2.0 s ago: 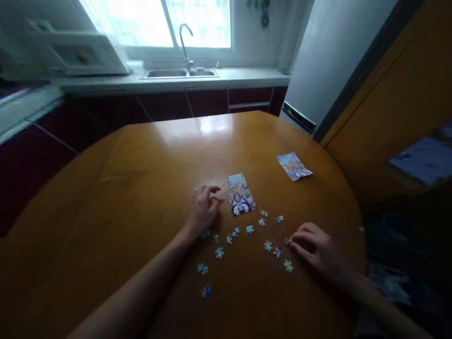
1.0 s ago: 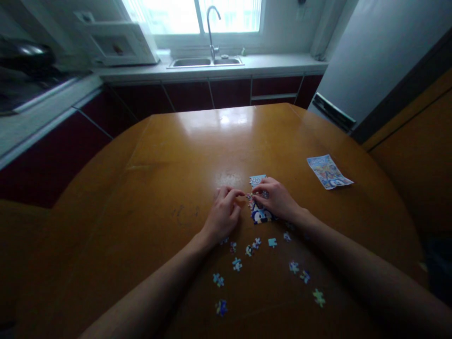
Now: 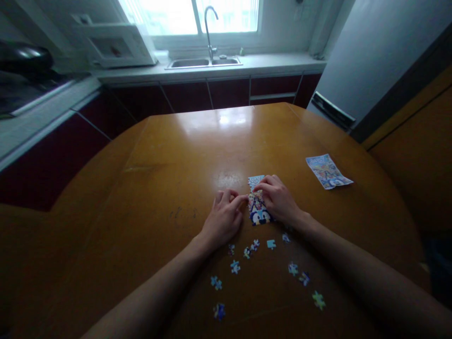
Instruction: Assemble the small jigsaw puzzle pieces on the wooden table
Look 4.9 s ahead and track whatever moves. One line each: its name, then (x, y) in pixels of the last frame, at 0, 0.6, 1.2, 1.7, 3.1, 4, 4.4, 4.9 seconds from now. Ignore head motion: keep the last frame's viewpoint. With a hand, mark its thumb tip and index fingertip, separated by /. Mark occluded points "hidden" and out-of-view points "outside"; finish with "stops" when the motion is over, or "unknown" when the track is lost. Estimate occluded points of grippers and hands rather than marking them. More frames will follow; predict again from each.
yellow-green jigsaw piece: (319, 300) (319, 300) (319, 300) (319, 300) (249, 193) stops
right hand: (263, 193)/(253, 194) (265, 190)/(254, 192) (263, 188)/(253, 191) (309, 244)/(300, 243) (253, 192)/(251, 192) (254, 195)/(246, 196) (257, 195)/(246, 198) (260, 191)/(248, 194)

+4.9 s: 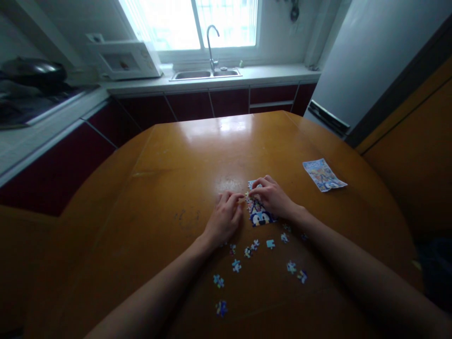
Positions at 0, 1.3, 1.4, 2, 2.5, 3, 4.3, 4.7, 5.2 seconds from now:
light blue jigsaw piece: (237, 266) (237, 266) (237, 266) (237, 266) (237, 266) (235, 266) (255, 193) (255, 190) (250, 192)
left hand: (239, 206)/(245, 200) (239, 206)/(245, 200) (239, 206)/(245, 200) (229, 204)/(239, 198) (220, 197)/(222, 188) stops
right hand: (260, 194)/(248, 197) (267, 187)/(256, 186) (266, 189)/(254, 189) (266, 184)/(257, 186) (239, 222)/(237, 224) (239, 269)/(240, 264) (256, 194)/(255, 196) (256, 191)/(255, 192) (255, 194)/(251, 195)

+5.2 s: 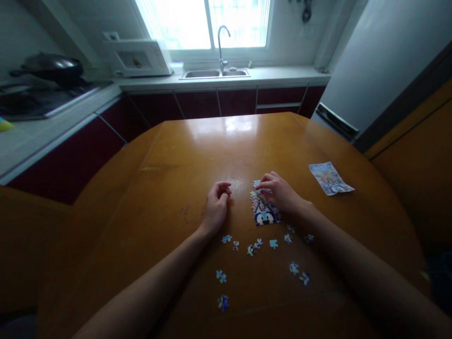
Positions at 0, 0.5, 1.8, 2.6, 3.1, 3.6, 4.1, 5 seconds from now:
right hand: (260, 193)/(255, 194) (258, 195)/(257, 196) (255, 189)/(253, 190) (256, 189)/(255, 189) (252, 187)/(252, 188) (258, 182)/(253, 185) (261, 187)/(253, 190) (258, 189)/(251, 191)

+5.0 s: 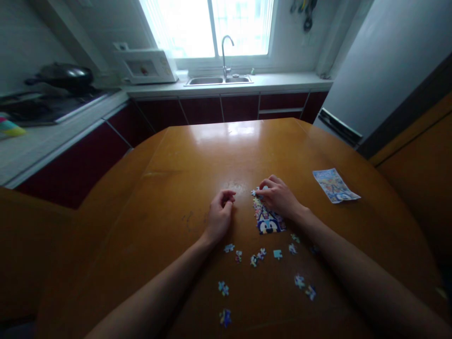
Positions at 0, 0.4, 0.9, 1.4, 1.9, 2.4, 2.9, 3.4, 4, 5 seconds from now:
teal jigsaw piece: (223, 287) (223, 287) (223, 287) (223, 287) (223, 287) (223, 287) (223, 287) (223, 287) (223, 287) (259, 212)
left hand: (231, 203)/(235, 196) (232, 203)/(235, 197) (231, 202)/(235, 196) (232, 203)/(235, 197) (232, 202)/(236, 196) (232, 202)/(235, 196) (231, 203)/(235, 196) (232, 203)/(235, 196) (231, 203)/(235, 196) (237, 207)/(246, 202)
right hand: (261, 196)/(255, 198) (261, 197)/(255, 197) (257, 194)/(254, 196) (261, 191)/(256, 192) (265, 192)/(255, 193) (264, 193)/(256, 195) (265, 193)/(255, 195) (291, 176)/(282, 173) (264, 208)/(260, 207) (257, 216)/(259, 216)

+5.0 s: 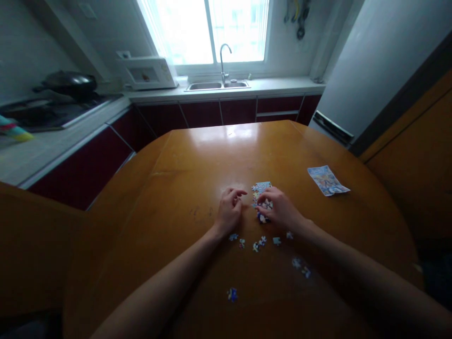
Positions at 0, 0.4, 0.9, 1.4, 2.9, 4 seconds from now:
teal jigsaw piece: (258, 204) (256, 189) (255, 190) (255, 191) (255, 190) hidden
left hand: (239, 201)/(247, 196) (244, 204)/(251, 196) (242, 203)/(249, 196) (241, 202)/(249, 196) (241, 202)/(248, 195) (227, 193)/(228, 185)
right hand: (257, 208)/(259, 208) (258, 191)/(259, 191) (260, 192)/(256, 193) (260, 194)/(256, 195) (261, 191)/(257, 194) (235, 237)/(236, 238)

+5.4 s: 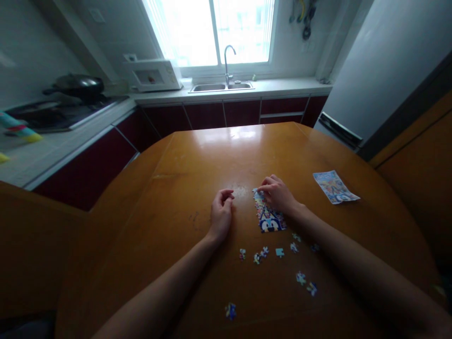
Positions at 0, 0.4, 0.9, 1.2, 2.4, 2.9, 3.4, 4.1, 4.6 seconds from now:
left hand: (230, 199)/(232, 193) (231, 200)/(232, 194) (231, 201)/(233, 194) (231, 201)/(233, 194) (242, 206)/(246, 201) (250, 207)/(252, 205) stops
right hand: (263, 192)/(257, 194) (263, 193)/(258, 197) (266, 187)/(259, 188) (266, 190)/(259, 194) (309, 195)/(301, 193) (308, 204)/(300, 203) (305, 209)/(297, 208) stops

